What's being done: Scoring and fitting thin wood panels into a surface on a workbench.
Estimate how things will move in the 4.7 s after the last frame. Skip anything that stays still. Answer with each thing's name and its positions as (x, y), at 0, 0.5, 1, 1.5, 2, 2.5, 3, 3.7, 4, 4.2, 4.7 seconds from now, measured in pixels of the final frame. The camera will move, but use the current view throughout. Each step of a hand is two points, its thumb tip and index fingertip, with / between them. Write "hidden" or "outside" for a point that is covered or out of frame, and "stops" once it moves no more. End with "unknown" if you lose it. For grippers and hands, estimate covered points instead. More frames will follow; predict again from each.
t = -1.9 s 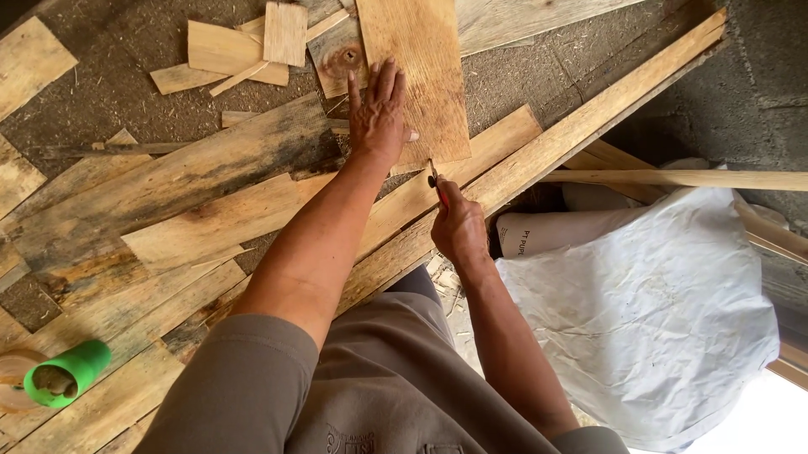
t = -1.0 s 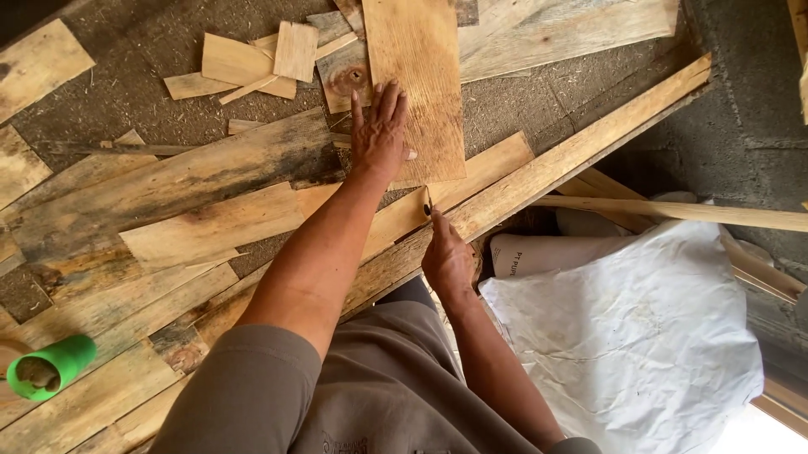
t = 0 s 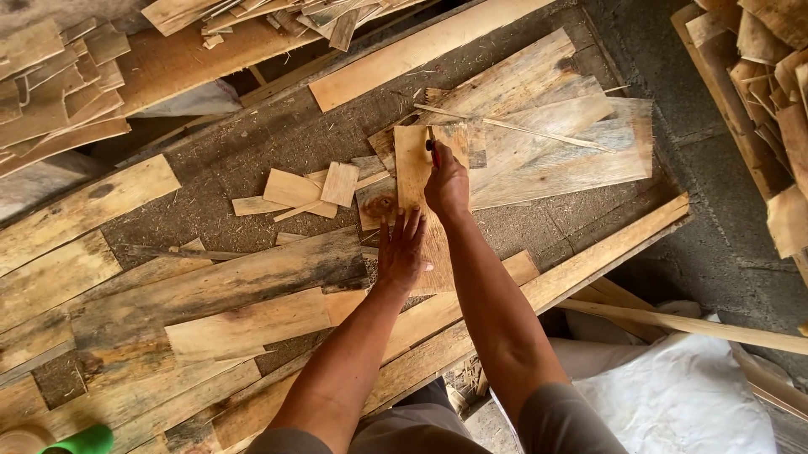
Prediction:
red utility knife: (434, 153) (433, 150) (438, 152) (435, 151) (433, 148) (433, 155) (434, 182) (438, 223) (442, 244) (443, 256) (442, 266)
right hand: (441, 165)/(441, 144) (443, 178)/(438, 145) (443, 165)/(444, 142) (444, 162)/(438, 142) (442, 159)/(436, 142) (441, 172)/(435, 150) (445, 197)/(435, 178) (447, 230)/(440, 217) (447, 248)/(441, 236) (449, 261)/(442, 247) (448, 275)/(445, 261)

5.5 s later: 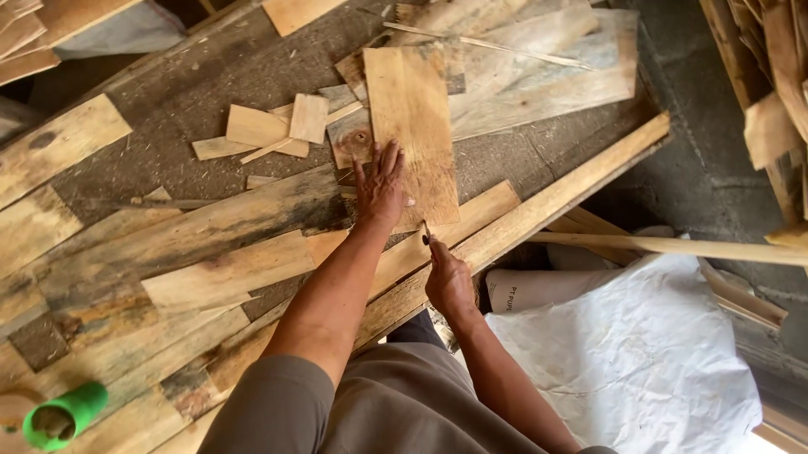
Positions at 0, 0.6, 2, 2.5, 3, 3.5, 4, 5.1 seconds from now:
red utility knife: (429, 243) (485, 171) (504, 192) (504, 192) (504, 192) (504, 192) (490, 164) (326, 233)
thin wood panel with dark grain: (412, 132) (418, 147) (320, 190) (256, 216) (150, 286) (120, 316) (138, 253) (128, 238)
thin wood strip with clipped corner: hidden hidden (327, 120) (449, 68) (472, 79) (477, 60) stops
left hand: (396, 189)/(401, 146) (410, 201)/(391, 158) (380, 223)/(364, 202) (334, 212)/(311, 194) (253, 255)/(230, 250) (226, 277)/(212, 278) (242, 229)/(233, 227) (253, 218)/(257, 223)
right hand: (435, 258)/(429, 241) (484, 207)/(489, 165) (393, 221)/(383, 205) (429, 177)/(437, 133) (453, 155)/(461, 142) (486, 133)/(523, 110) (481, 176)/(505, 168) (344, 238)/(326, 214)

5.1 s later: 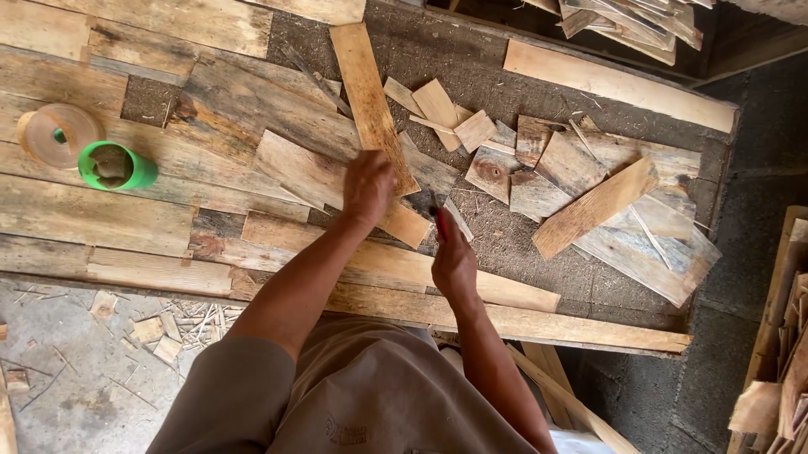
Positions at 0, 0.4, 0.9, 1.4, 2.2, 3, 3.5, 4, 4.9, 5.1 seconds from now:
red utility knife: (441, 222) (412, 186) (409, 187) (406, 186) (409, 182) (405, 189) (409, 196) (415, 200) (408, 176) (407, 178)
left hand: (389, 168)/(388, 174) (386, 197)/(400, 180) (375, 203)/(401, 184) (377, 203)/(398, 185) (372, 199)/(400, 183) (386, 197)/(396, 181) (370, 192)/(400, 178) (373, 198)/(401, 181) stops
right hand: (446, 237)/(449, 211) (426, 207)/(420, 176) (422, 204)/(416, 177) (423, 209)/(414, 179) (419, 198)/(416, 172) (421, 206)/(412, 181) (428, 220)/(417, 193) (432, 218)/(422, 196) (421, 198)/(417, 172) (426, 198)/(416, 174)

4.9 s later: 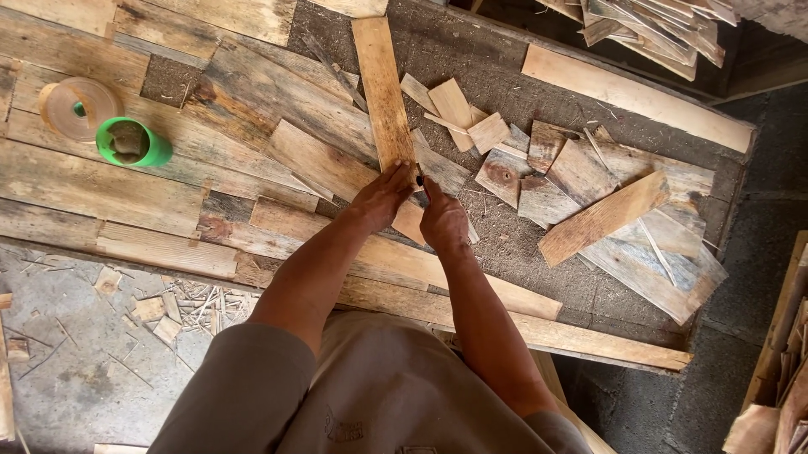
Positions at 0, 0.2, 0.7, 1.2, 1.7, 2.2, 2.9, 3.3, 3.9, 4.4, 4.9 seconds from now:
red utility knife: (423, 184) (422, 187) (432, 210) (492, 237) (516, 306) stops
thin wood panel with dark grain: (384, 101) (382, 100) (386, 102) (392, 105) (398, 123) (395, 132) (392, 128) (402, 110) (452, 143) (447, 141) (435, 102)
left hand: (389, 197)/(414, 184) (389, 196)/(413, 182) (389, 199)/(414, 183) (393, 202)/(419, 184) (399, 200)/(390, 184) (395, 194)/(383, 195) (384, 189)/(384, 186) (376, 191)/(377, 179) (359, 167)/(360, 163) (358, 167)/(356, 166) (389, 198)/(387, 180)
right hand: (433, 204)/(431, 177) (438, 205)/(429, 179) (444, 231)/(434, 207) (488, 246)/(493, 247) (417, 210)/(434, 190) (409, 216)/(431, 200) (416, 194)/(410, 196) (419, 228)/(422, 218) (440, 165)/(442, 167) (437, 166)/(440, 169) (425, 169)/(415, 164)

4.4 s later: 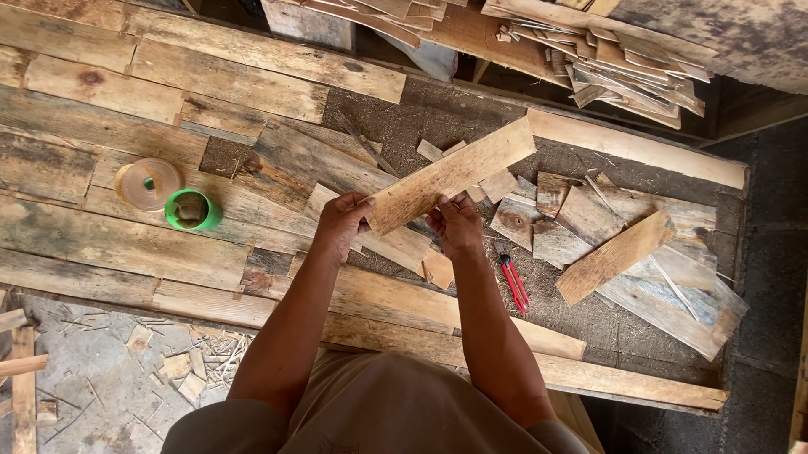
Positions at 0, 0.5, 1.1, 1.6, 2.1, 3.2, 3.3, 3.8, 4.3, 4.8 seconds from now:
thin wood panel with dark grain: (449, 175) (436, 144) (375, 170) (375, 165) (383, 167) (474, 131) (484, 128) (478, 105) (470, 99) (468, 100)
left hand: (375, 203)/(373, 202) (403, 226)/(400, 212) (385, 189)/(379, 190) (376, 180)/(371, 174) (388, 181)/(384, 175) (415, 151)/(412, 148) (396, 135)/(399, 130) (384, 110)/(396, 85) (384, 111)/(399, 86) (386, 120)/(399, 89)
right hand: (442, 198)/(446, 200) (433, 200)/(424, 197) (448, 206)/(443, 192) (485, 198)/(478, 187) (486, 195)/(487, 191) (500, 155)/(493, 156) (511, 150)/(504, 151) (507, 121)/(501, 124) (499, 114)/(493, 119) (495, 117)/(490, 123)

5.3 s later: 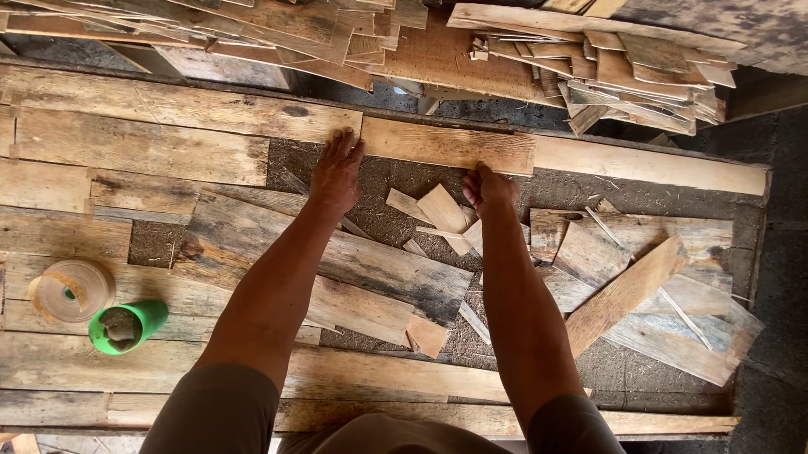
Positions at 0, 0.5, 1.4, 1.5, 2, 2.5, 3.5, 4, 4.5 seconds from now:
thin wood strip with clipped corner: (626, 294) (626, 294) (626, 294) (626, 294) (626, 294) (626, 294) (613, 284) (607, 272) (514, 205)
left hand: (348, 176)/(361, 136) (344, 171)/(361, 136) (345, 168)/(357, 141) (346, 168)/(357, 139) (345, 166)/(357, 138) (359, 151)/(360, 142) (454, 183)/(482, 164) (452, 183)/(479, 158) (448, 178)/(477, 155)
right hand: (480, 163)/(476, 170) (514, 176)/(511, 179) (510, 185)/(523, 167) (511, 185)/(522, 167) (511, 177)/(513, 154) (512, 185)/(513, 159) (569, 273)/(608, 269) (576, 308)/(618, 312) (511, 270)/(523, 261)

